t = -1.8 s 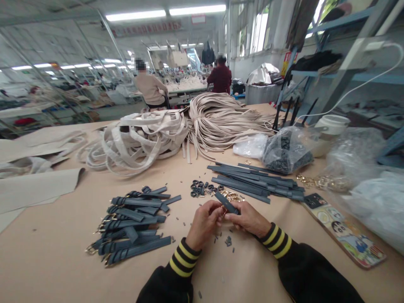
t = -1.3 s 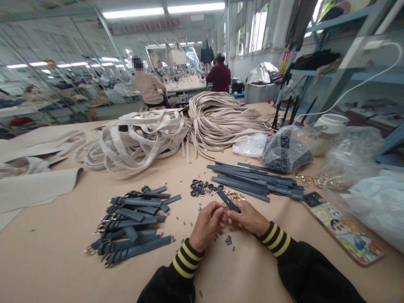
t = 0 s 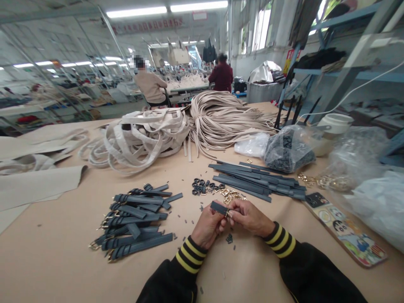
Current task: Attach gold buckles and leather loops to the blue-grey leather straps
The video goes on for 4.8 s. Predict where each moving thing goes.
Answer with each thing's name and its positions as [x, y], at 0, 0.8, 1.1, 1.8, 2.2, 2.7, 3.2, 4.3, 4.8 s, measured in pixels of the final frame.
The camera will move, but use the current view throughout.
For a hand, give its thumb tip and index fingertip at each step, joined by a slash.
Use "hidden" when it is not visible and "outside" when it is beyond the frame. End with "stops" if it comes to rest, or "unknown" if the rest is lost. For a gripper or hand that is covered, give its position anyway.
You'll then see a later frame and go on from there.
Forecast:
blue-grey leather strap: [222, 210] [221, 207] [222, 206] [232, 217] [232, 216] [231, 208] [229, 222] [230, 220] [233, 219]
left hand: [228, 207]/[225, 211] [223, 205]/[228, 211] [225, 207]/[227, 213] [225, 206]/[224, 208] [225, 207]/[223, 207] [226, 207]/[229, 206] [230, 216]/[227, 218] stops
right hand: [227, 213]/[230, 215] [227, 211]/[228, 214] [227, 209]/[230, 213] [228, 210]/[232, 207] [227, 211]/[231, 210] [228, 207]/[233, 209] [227, 219]/[233, 219] [232, 218]/[236, 225] [215, 188]/[214, 190]

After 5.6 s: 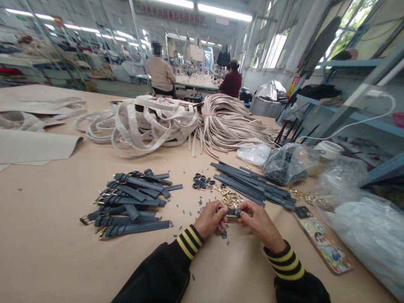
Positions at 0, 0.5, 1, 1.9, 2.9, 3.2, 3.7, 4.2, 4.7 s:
blue-grey leather strap: [233, 213] [234, 216] [233, 215] [241, 211] [238, 216] [237, 216] [236, 219] [234, 217] [218, 200]
gold buckle: hidden hidden hidden hidden [227, 211] [226, 212] [225, 215] [230, 215] [192, 194]
small leather loop: [239, 214] [237, 216] [234, 215] [229, 214] [236, 216] [236, 216] [236, 220] hidden hidden
left hand: [231, 207]/[227, 213] [233, 211]/[229, 215] [233, 211]/[229, 215] [235, 214]/[234, 221] [235, 211]/[229, 218] [234, 213]/[230, 216] [235, 217]/[231, 221] [236, 219]/[236, 220] [201, 194]/[200, 196]
right hand: [238, 213]/[238, 211] [237, 214]/[237, 213] [236, 215]/[234, 213] [231, 214]/[229, 215] [237, 219]/[241, 231] [237, 218]/[243, 229] [237, 221]/[243, 232] [235, 221]/[243, 233] [236, 198]/[237, 202]

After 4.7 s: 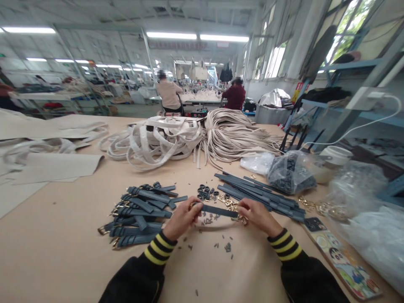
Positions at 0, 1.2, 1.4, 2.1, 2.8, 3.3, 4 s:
blue-grey leather strap: [218, 211] [152, 193] stops
gold buckle: [193, 205] [128, 197] stops
blue-grey leather strap: hidden [225, 222] [225, 225] [247, 214] [241, 228] [224, 222] [223, 225]
left hand: [202, 205]/[201, 207] [212, 205]/[213, 213] [215, 207]/[216, 214] [227, 217]/[228, 224] [222, 216]/[219, 222] [221, 213]/[219, 221] [221, 218]/[222, 228]
right hand: [237, 209]/[239, 213] [238, 231]/[240, 230] [235, 232]/[234, 232] [245, 210]/[244, 204] [242, 248]/[243, 259] [224, 224]/[226, 228] [224, 226]/[226, 229]

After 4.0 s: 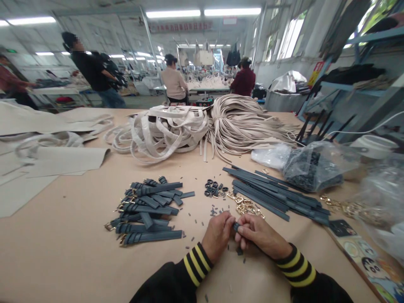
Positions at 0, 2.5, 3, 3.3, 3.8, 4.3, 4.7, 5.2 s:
blue-grey leather strap: [236, 226] [237, 218] [236, 214] [238, 214] [249, 201] [249, 208] [249, 209] [246, 207]
left hand: [233, 218]/[235, 228] [236, 212]/[234, 216] [239, 211]/[238, 218] [233, 207]/[233, 214] [231, 195]/[234, 197] [230, 207]/[231, 206] [238, 208]/[235, 212] [247, 212]/[248, 218]
right hand: [238, 228]/[240, 231] [239, 222]/[236, 225] [241, 217]/[243, 229] [245, 219]/[246, 228] [252, 207]/[252, 212] [248, 212]/[245, 214] [246, 214]/[244, 214] [244, 215]/[246, 218]

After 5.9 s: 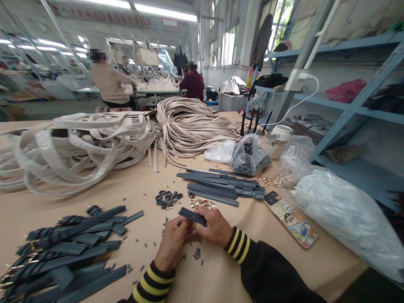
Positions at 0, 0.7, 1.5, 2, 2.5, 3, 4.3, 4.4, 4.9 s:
blue-grey leather strap: [194, 217] [194, 231] [195, 218] [193, 223] [187, 219] [187, 221] [191, 224] [193, 223] [195, 236]
gold buckle: hidden [185, 234] [186, 215] [184, 218] [192, 223] [191, 222] [196, 222] [198, 223] [198, 229]
left hand: [194, 216]/[192, 228] [193, 228]/[192, 229] [184, 214]/[186, 219] [184, 216]/[184, 219] [193, 217]/[194, 219] [190, 217]/[195, 223] [193, 227]/[195, 220] [196, 231]/[200, 219] [192, 233]/[198, 234]
right hand: [198, 223]/[195, 224] [196, 233]/[187, 230] [199, 220]/[192, 217] [196, 224]/[192, 227] [193, 223]/[194, 219] [193, 221]/[194, 225] [193, 227]/[201, 224] [196, 224]/[203, 223] [195, 232]/[200, 230]

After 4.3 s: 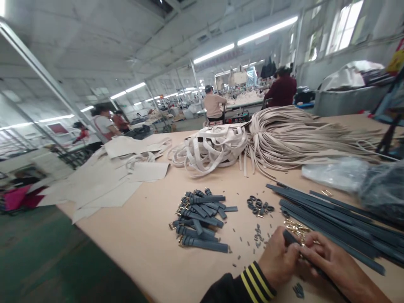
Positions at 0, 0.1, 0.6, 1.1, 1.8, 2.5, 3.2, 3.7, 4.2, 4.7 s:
blue-grey leather strap: [293, 242] [297, 244] [301, 259] [313, 262] [312, 262] [311, 255] [310, 252] [308, 254] [320, 263] [336, 283]
gold buckle: [300, 244] [304, 247] [305, 254] [303, 254] [301, 254] [288, 244] hidden hidden [304, 255] [307, 263]
small leather loop: hidden hidden hidden hidden hidden hidden [308, 252] [305, 251] [316, 259] [347, 291]
left hand: [298, 248]/[300, 241] [304, 255]/[309, 244] [301, 254]/[304, 260] [303, 246]/[297, 252] [316, 264]/[308, 267] [302, 246]/[299, 254] [306, 247]/[302, 256] [306, 245]/[307, 257] [321, 265]/[315, 272] [328, 275]/[318, 276]
right hand: [298, 248]/[306, 251] [301, 247]/[308, 251] [302, 255]/[306, 257] [311, 273]/[303, 268] [313, 266]/[311, 278] [282, 210]/[283, 210] [313, 250]/[316, 251] [304, 248]/[306, 252] [326, 275]/[310, 249] [353, 299]/outside

